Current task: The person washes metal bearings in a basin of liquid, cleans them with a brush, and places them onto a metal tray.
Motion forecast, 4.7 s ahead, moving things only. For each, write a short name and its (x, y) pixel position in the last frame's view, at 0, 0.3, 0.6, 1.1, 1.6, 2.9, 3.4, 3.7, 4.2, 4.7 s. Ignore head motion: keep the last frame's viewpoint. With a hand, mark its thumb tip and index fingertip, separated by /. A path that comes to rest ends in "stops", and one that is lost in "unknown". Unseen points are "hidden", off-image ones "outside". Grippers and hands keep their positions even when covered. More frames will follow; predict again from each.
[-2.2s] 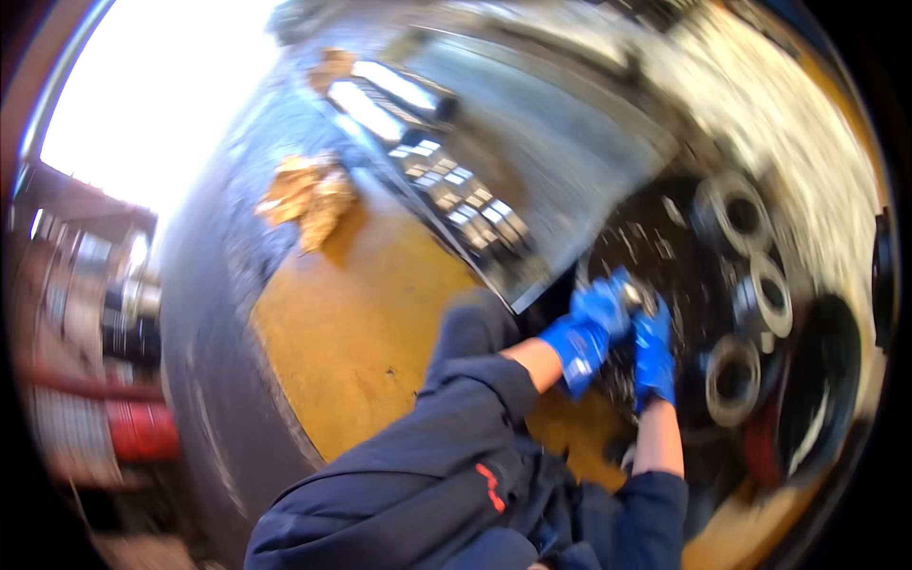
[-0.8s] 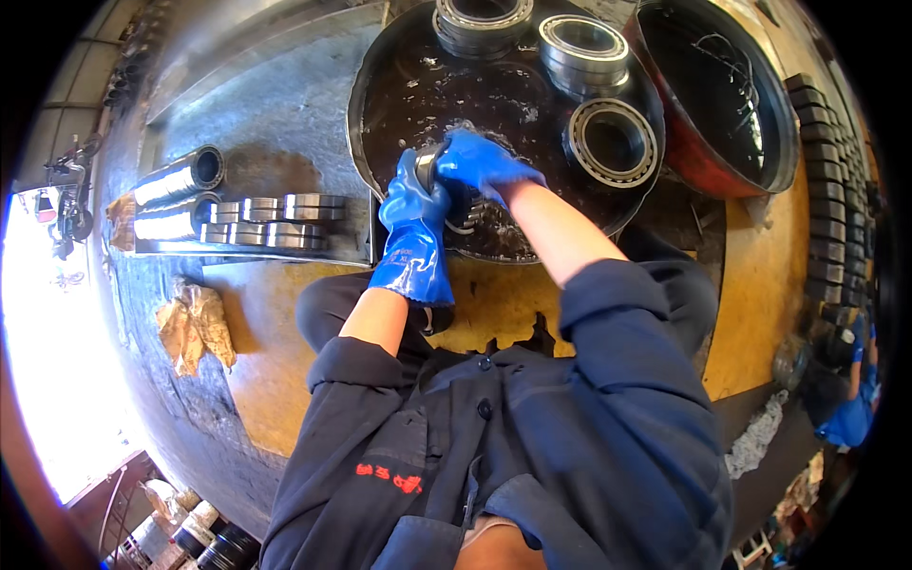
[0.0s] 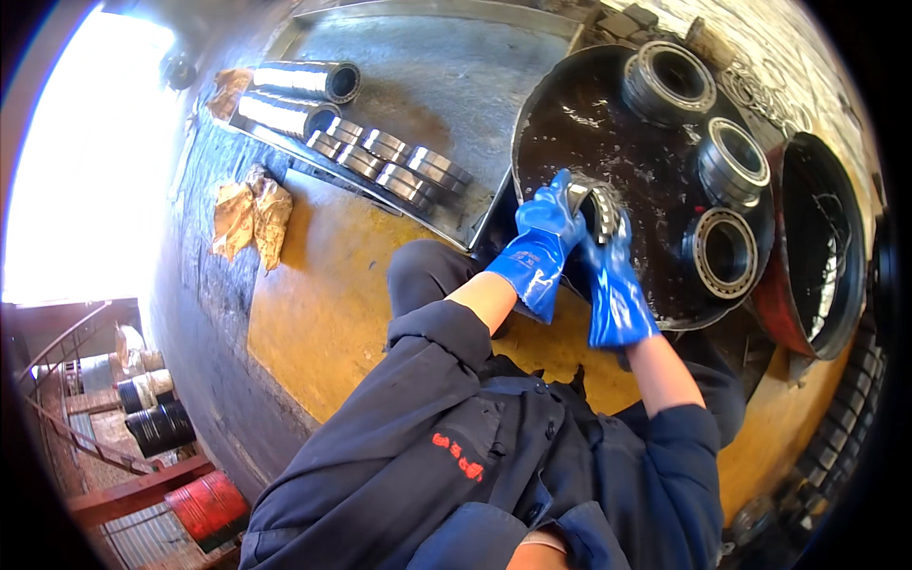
steel roller bearing: (594, 211) (583, 193) (583, 206) (598, 212) (589, 209) (579, 192) (580, 192) (599, 207) (585, 198) (586, 195)
right hand: (576, 221)/(607, 198) (593, 200)/(595, 182) (578, 233)/(622, 211) (581, 227)/(619, 210) (582, 231)/(618, 223) (588, 206)/(604, 197) (584, 209)/(599, 192) (589, 226)/(622, 207) (582, 214)/(616, 196) (580, 213)/(601, 198)

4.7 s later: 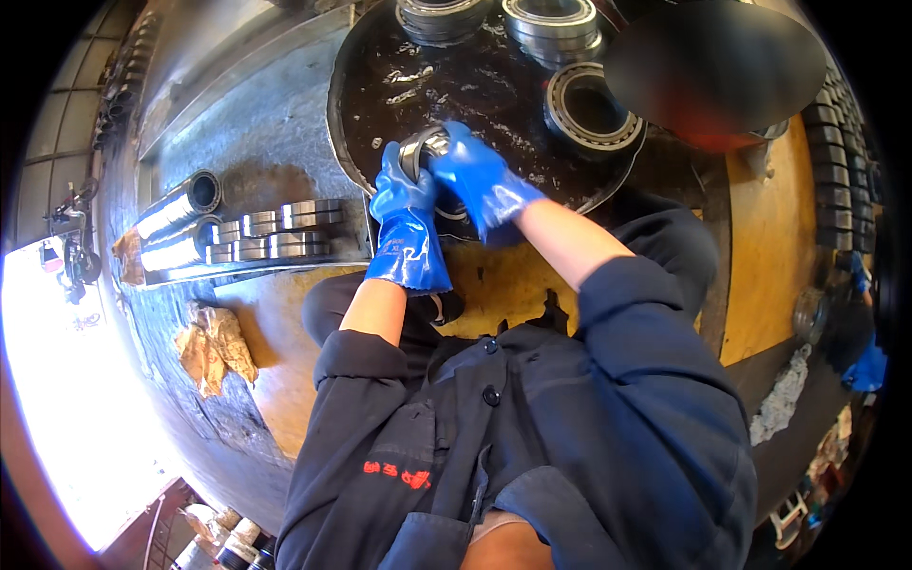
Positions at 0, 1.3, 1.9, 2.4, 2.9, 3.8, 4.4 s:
steel roller bearing: (423, 154) (424, 174) (425, 172) (426, 169) (422, 172) (434, 174) (434, 179)
left hand: (422, 174)/(388, 150) (392, 142)/(396, 148) (418, 143)/(421, 150) (438, 185)/(406, 156) (386, 138)/(413, 149) (393, 130)/(417, 144) (395, 134)/(432, 134)
right hand: (426, 174)/(440, 146) (444, 201)/(446, 189) (437, 217)/(436, 189) (429, 226)/(422, 211) (420, 162)/(409, 160) (423, 126)/(405, 131) (416, 152)/(405, 157)

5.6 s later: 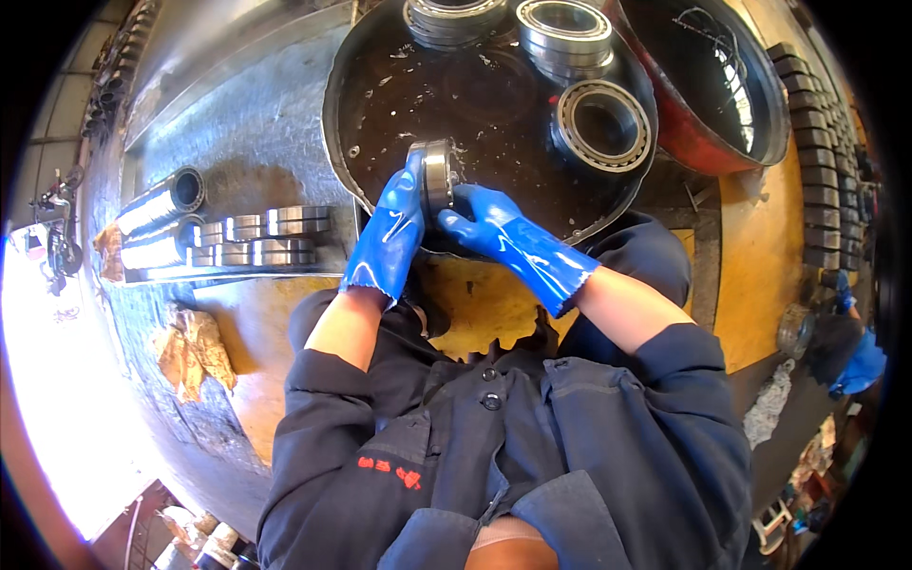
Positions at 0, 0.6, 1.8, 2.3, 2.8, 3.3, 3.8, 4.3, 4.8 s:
steel roller bearing: (436, 180) (465, 166) (499, 194) (498, 179) (505, 182) (503, 185) (500, 189) stops
left hand: (415, 157)/(440, 155) (395, 144)/(425, 144) (447, 172)/(492, 163) (458, 161)/(499, 158) (463, 160)/(509, 162) (461, 169)/(504, 168) (454, 168)/(498, 168) (433, 167)/(467, 167) (424, 167)/(464, 164)
right hand: (442, 219)/(444, 198) (446, 221)/(458, 202) (494, 236)/(491, 206) (499, 216)/(498, 199) (502, 219)/(497, 195) (494, 229)/(496, 201) (494, 231)/(495, 204) (487, 237)/(487, 210) (492, 249)/(500, 224)

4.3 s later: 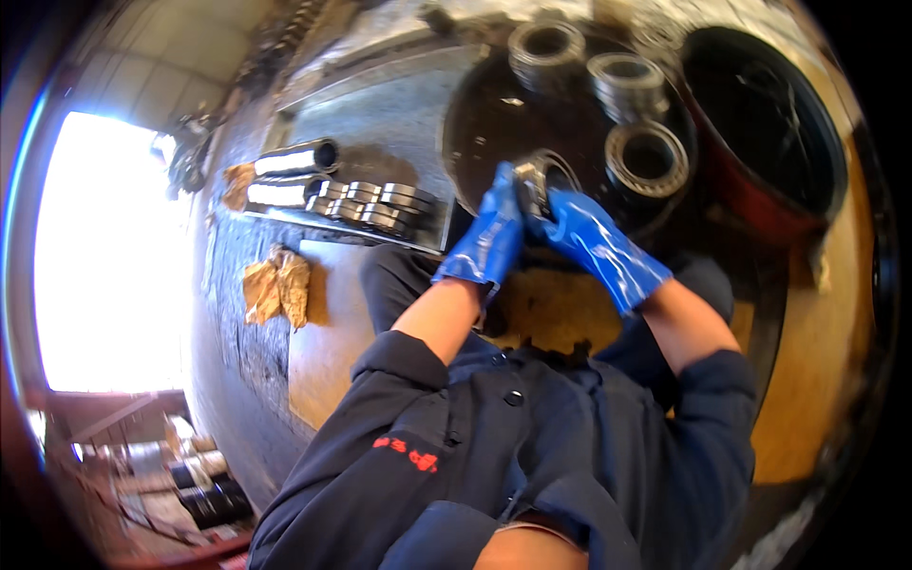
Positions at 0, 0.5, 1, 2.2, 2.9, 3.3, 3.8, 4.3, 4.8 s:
steel roller bearing: (544, 188) (560, 195) (535, 196) (537, 194) (534, 195) (521, 195) (441, 142) (363, 158) (395, 176)
left hand: (504, 162)/(535, 177) (501, 165)/(534, 175) (510, 172)/(543, 176) (522, 171)/(551, 171) (521, 173)/(550, 172) (516, 176)/(550, 182) (488, 123)/(513, 137) (387, 138)/(407, 137) (416, 161)/(430, 160)
right hand: (529, 217)/(539, 206) (532, 230)/(550, 221) (542, 227)/(546, 213) (551, 222)/(553, 208) (545, 224)/(552, 209) (541, 226)/(551, 216) (499, 155)/(522, 158) (405, 147)/(416, 150) (438, 168)/(449, 170)

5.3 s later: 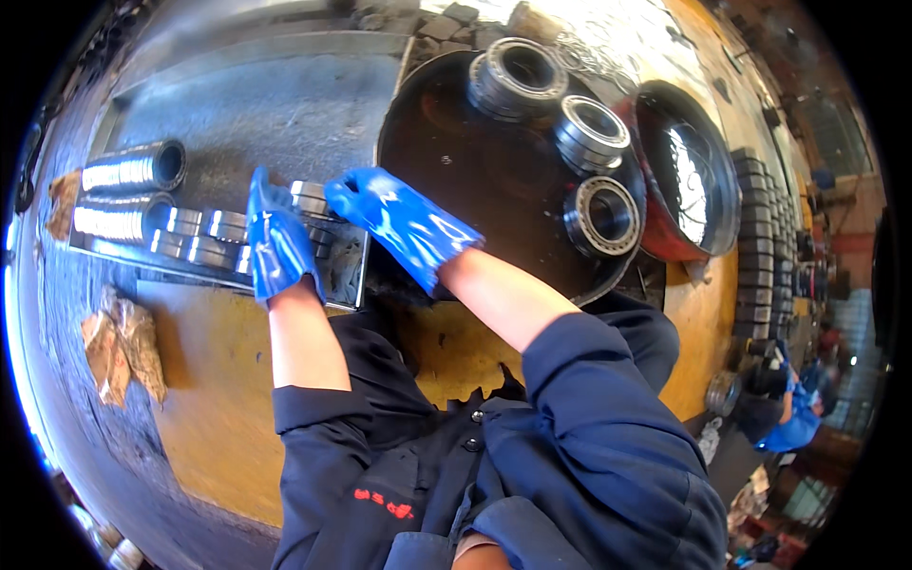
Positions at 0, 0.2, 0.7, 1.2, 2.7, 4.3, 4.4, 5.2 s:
steel roller bearing: (315, 199) (484, 192) stops
steel roller bearing: (604, 217) (604, 217) (596, 209) (592, 209) (466, 217) stops
left hand: (261, 172)/(266, 172) (294, 132)/(311, 125) (478, 213)/(483, 220) (513, 208)/(514, 228) (483, 229)/(445, 206) (478, 224)/(441, 208) (479, 225)/(441, 208) (479, 224)/(436, 203)
right hand: (335, 189)/(343, 200) (446, 246)/(443, 241) (567, 233)/(575, 229) (564, 227)/(564, 223) (447, 260)/(440, 251) (435, 243)/(422, 230) (435, 247)/(424, 236) (439, 259)/(426, 254)

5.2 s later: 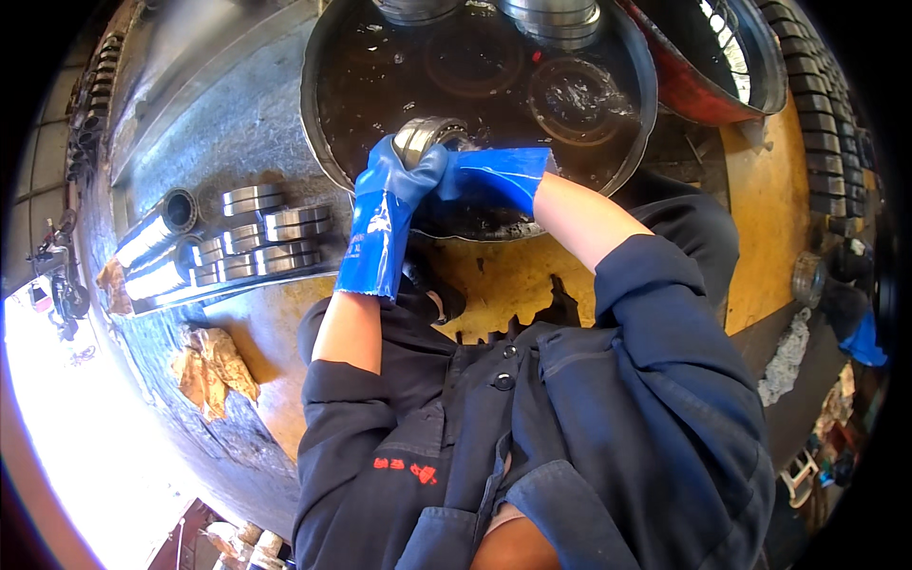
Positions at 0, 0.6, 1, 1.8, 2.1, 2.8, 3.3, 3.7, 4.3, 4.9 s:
right hand: (432, 194)/(419, 192) (433, 194)/(422, 193) (432, 199)/(421, 191) (428, 195)/(417, 193) (426, 208)/(418, 198) (434, 191)/(422, 186) (424, 182)/(412, 183) (405, 192)/(394, 180) (414, 197)/(401, 192) (418, 193)/(408, 190)

